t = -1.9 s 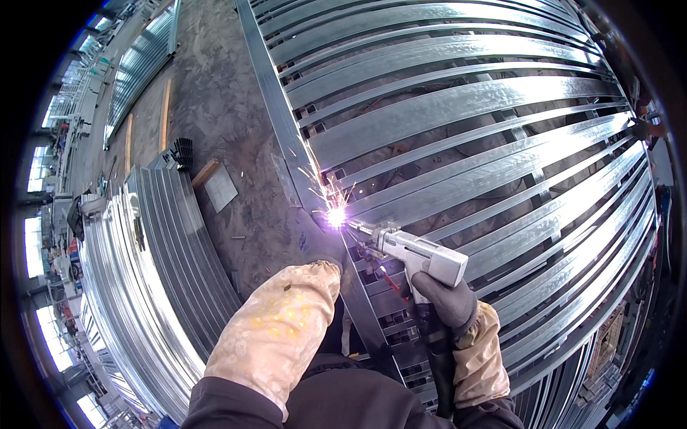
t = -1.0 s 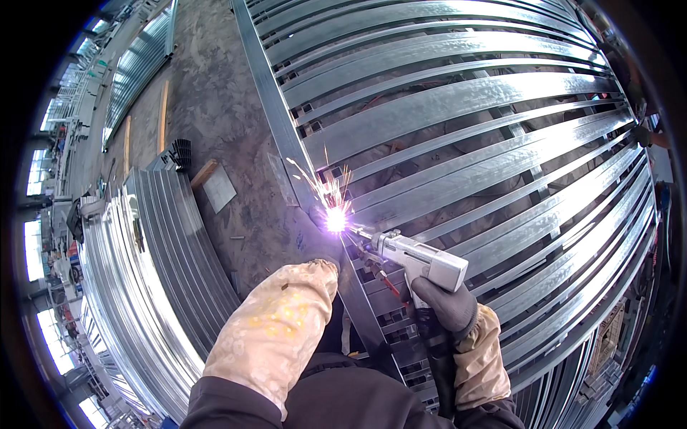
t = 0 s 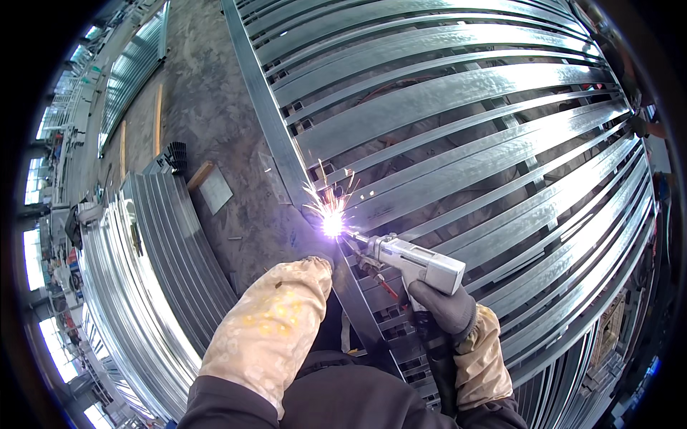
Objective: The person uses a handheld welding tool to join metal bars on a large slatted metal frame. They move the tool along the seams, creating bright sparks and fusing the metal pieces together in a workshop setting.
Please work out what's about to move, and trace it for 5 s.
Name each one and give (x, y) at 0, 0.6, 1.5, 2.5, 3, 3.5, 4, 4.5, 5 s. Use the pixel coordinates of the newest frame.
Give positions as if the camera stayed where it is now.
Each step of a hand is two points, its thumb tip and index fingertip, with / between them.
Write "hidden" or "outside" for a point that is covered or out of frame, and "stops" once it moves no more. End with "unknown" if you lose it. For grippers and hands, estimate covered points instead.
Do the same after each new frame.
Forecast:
silver handheld laser welding gun: (419, 264) (420, 270) (423, 279) (443, 300) (434, 296) (434, 297) (434, 299) (435, 302) (438, 305)
right hand: (413, 287)/(405, 290) (414, 292)/(403, 291) (417, 301)/(407, 299) (441, 324)/(431, 302) (430, 320)/(420, 305) (430, 320)/(419, 305) (431, 323)/(421, 311) (433, 328)/(422, 315) (434, 330)/(424, 316)

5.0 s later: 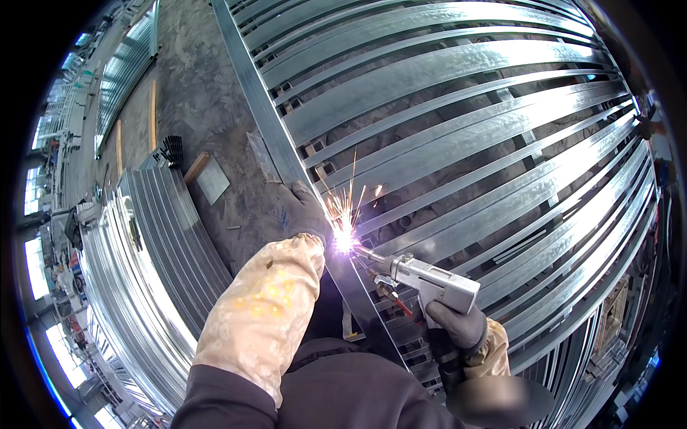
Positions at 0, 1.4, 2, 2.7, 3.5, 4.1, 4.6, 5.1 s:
silver handheld laser welding gun: (434, 281) (438, 293) (438, 297) (441, 303) (442, 309) (442, 314) (444, 318) (444, 322)
right hand: (431, 307)/(420, 292) (437, 316)/(425, 303) (438, 320)/(426, 311) (438, 326)/(427, 316) (439, 333)/(428, 320) (440, 337)/(432, 309) (441, 342)/(433, 313) (443, 346)/(435, 317)

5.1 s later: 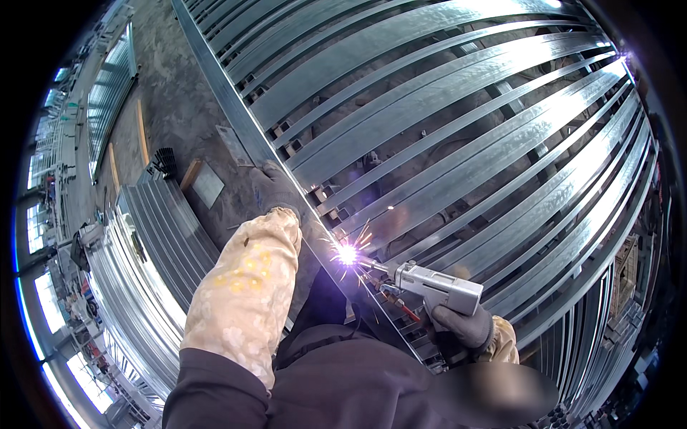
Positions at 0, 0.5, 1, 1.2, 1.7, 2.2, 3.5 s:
silver handheld laser welding gun: (437, 287) (438, 291) (439, 295) (439, 296) (446, 306) outside outside
left hand: (263, 163)/(267, 172) (264, 162)/(269, 171) (265, 161)/(266, 170) (265, 161)/(267, 169) (270, 159)/(264, 166) (276, 144)/(264, 145) (340, 258)/(330, 233)
right hand: (436, 313)/(427, 283) (437, 318)/(428, 289) (437, 320)/(430, 287) (438, 320)/(429, 293) (444, 335)/(440, 296) outside/(527, 421) outside

